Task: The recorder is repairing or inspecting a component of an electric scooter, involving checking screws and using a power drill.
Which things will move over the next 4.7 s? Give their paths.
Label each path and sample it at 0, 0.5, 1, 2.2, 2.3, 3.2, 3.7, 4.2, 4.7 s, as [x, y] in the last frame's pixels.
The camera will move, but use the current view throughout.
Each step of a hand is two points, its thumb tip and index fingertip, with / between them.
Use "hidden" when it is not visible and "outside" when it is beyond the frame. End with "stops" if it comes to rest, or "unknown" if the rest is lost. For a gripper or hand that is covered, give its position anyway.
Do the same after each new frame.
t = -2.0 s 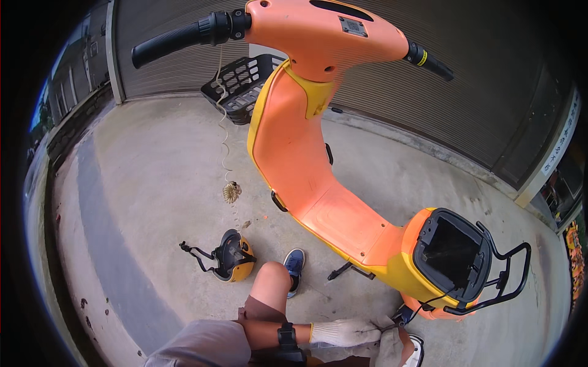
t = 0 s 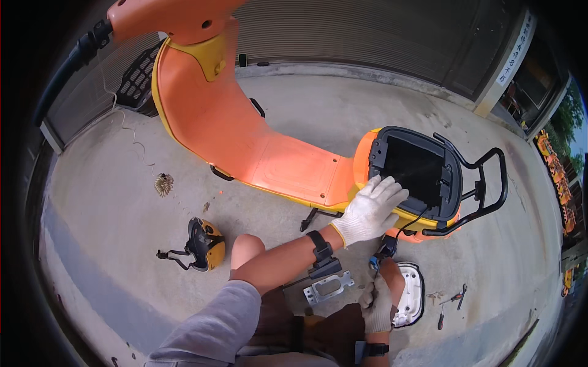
blue cordless drill: hidden hidden hidden outside outside [346, 361] [366, 355] [399, 342] [456, 307]
left hand: [386, 217]/[398, 194] [398, 212]/[402, 190] [393, 209]/[401, 190] [318, 264]/[321, 267] [316, 265]/[319, 268] [302, 231]/[305, 235] [307, 243]/[309, 248] [320, 260]/[325, 263] [374, 321]/[381, 298]
right hand: [384, 277]/[375, 274] [395, 291]/[387, 286] [409, 287]/[400, 293] [390, 322]/[386, 320] [384, 350]/[381, 347] [322, 359]/[331, 353] [361, 300]/[362, 304] [390, 292]/[390, 295] [421, 326]/[420, 325]

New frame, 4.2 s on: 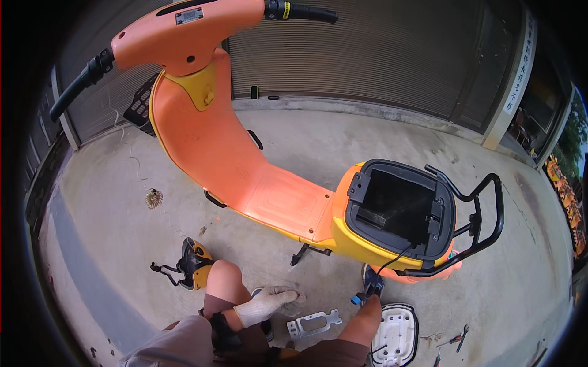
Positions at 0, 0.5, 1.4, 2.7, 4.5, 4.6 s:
blue cordless drill: outside [428, 358] [301, 332] [311, 340] [302, 328] [301, 329]
left hand: [294, 293]/[301, 297] [335, 361]/[350, 339] [301, 343]/[305, 330] [303, 356]/[313, 330] [304, 329]/[312, 320] [304, 328]/[312, 319]
right hand: [377, 333]/[377, 337] outside [360, 298]/[350, 310] [361, 308]/[356, 326] [351, 310]/[343, 298] [349, 311]/[342, 299]

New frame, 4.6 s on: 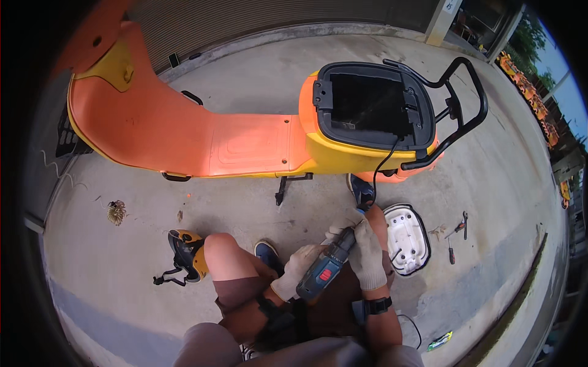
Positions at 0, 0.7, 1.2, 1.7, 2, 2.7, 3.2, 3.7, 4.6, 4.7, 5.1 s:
blue cordless drill: [325, 266] [326, 278] [329, 270] [333, 273] [333, 275] [290, 226] [287, 236] [265, 300] outside outside outside
left hand: [323, 263]/[326, 251] [336, 287]/[334, 263] [328, 275]/[330, 256] [323, 269]/[326, 258] [325, 267]/[327, 257] [302, 240]/[291, 229] [304, 243]/[301, 244] [276, 232]/[269, 230] outside outside outside
right hand: [361, 227]/[347, 217] [370, 220]/[373, 248] [369, 221]/[371, 241] [365, 221]/[368, 239] [367, 220]/[370, 239] [382, 180]/[386, 160] [362, 160]/[366, 137] [365, 155]/[363, 144] unknown

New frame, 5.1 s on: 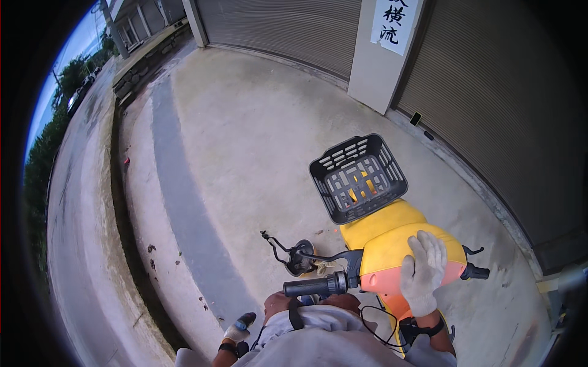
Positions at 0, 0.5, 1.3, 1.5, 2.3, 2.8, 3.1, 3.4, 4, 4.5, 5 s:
blue cordless drill: [244, 322] [211, 304] [186, 262] [178, 234] [224, 136] [292, 103] [320, 134] [342, 161] [353, 156] [360, 164] [356, 179]
left hand: [250, 331]/[255, 316] [215, 312]/[214, 308] [188, 271]/[196, 267] [179, 238]/[186, 235] [216, 140]/[220, 138] [280, 109]/[285, 110] [293, 135]/[314, 142] [336, 123]/[345, 131] [361, 144]/[361, 160] [357, 160]/[364, 177] [351, 178]/[360, 191]
right hand: [411, 257]/[414, 240] [410, 268]/[423, 250] [374, 293]/[412, 282] [367, 298]/[406, 284] [309, 260]/[338, 258] [269, 129]/[291, 137] [295, 125]/[321, 142] [319, 155]/[336, 177] [331, 148]/[342, 173] [343, 149]/[348, 175] [341, 165]/[344, 187]

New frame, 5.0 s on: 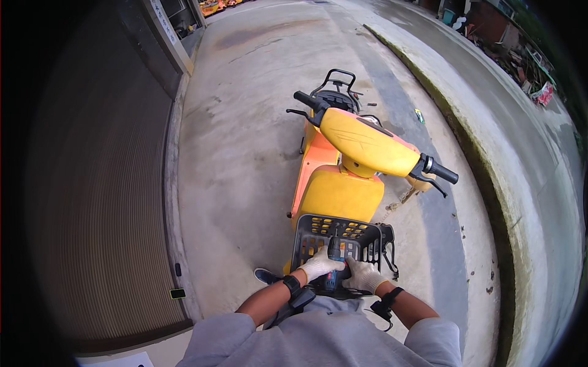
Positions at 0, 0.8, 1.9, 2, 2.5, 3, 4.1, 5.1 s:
left hand: [342, 265]/[334, 252] [341, 263]/[339, 252] [343, 260]/[342, 255] [343, 260]/[342, 255] [346, 250]/[348, 252] [350, 248]/[346, 252] [329, 229]/[334, 233] [344, 226]/[346, 230]
right hand: [344, 283]/[348, 263] [341, 281]/[346, 259] [341, 279]/[346, 255] [341, 278]/[346, 254] [346, 277]/[351, 255] [347, 275]/[352, 261] [351, 276]/[354, 259] [354, 278]/[357, 263]

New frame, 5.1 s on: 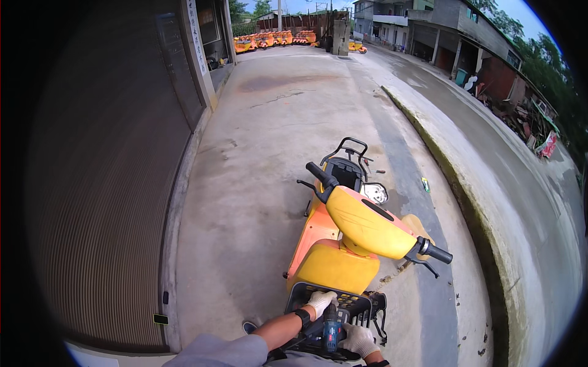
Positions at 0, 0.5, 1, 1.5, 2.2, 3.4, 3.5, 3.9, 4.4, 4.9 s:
left hand: [336, 295]/[338, 298] [315, 305]/[318, 308] [300, 298]/[304, 304] [297, 298]/[303, 302] [300, 305]/[308, 303] [332, 294]/[331, 300] [334, 295]/[331, 300] [336, 296]/[332, 300] [331, 303]/[333, 306] [295, 307]/[303, 308]

